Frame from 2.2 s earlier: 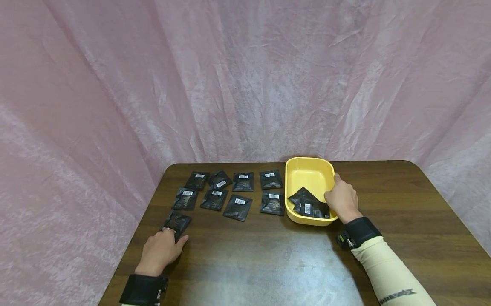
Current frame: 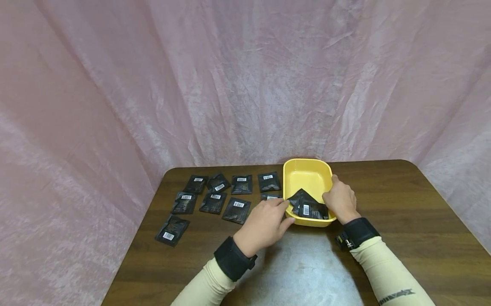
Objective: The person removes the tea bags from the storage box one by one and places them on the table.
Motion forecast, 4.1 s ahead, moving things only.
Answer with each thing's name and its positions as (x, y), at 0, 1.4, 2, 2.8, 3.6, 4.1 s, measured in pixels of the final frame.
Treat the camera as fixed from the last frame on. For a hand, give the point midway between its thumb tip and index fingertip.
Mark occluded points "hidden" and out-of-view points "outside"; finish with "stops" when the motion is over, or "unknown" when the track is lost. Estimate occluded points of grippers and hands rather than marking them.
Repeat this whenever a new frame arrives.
black tea bag packet: (308, 210) (319, 206) (320, 205) (318, 204) (316, 205) (311, 205)
left hand: (289, 210) (311, 207) (313, 207) (318, 204) (316, 205) (311, 205)

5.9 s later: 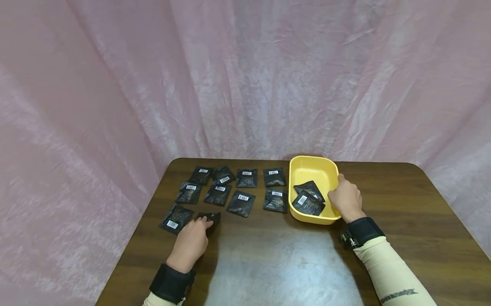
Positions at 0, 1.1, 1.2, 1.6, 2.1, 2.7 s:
left hand: (205, 228) (214, 228) (214, 228) (214, 226) (223, 222) (263, 201)

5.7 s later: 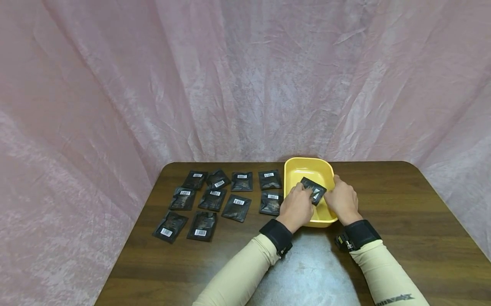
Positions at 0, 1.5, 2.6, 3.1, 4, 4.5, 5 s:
black tea bag packet: (314, 195) (319, 202) (240, 225) (230, 234) (236, 232) stops
left hand: (308, 196) (313, 201) (236, 228) (232, 243) (240, 244) (239, 246) (239, 242)

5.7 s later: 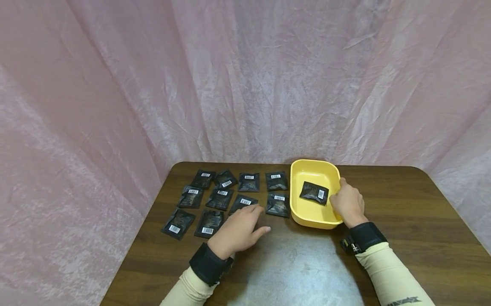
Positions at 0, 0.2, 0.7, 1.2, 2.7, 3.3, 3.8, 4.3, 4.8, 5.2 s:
black tea bag packet: (315, 193) (315, 193) (315, 193) (316, 193) (322, 198) (323, 198) (319, 194) (305, 202) (276, 207) (272, 225)
left hand: (264, 218) (283, 215) (306, 206) (315, 202) (316, 200) (318, 199) (318, 194) (300, 201) (269, 209) (264, 223)

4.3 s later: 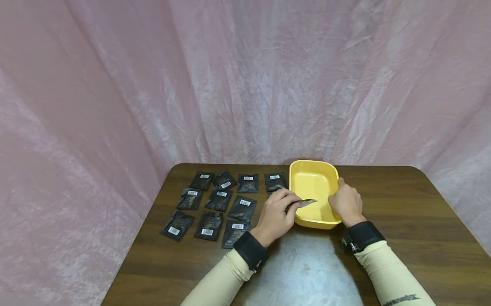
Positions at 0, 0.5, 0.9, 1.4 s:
black tea bag packet: (304, 202) (275, 208) (271, 226) (272, 233)
left hand: (299, 201) (269, 210) (263, 224) (269, 241)

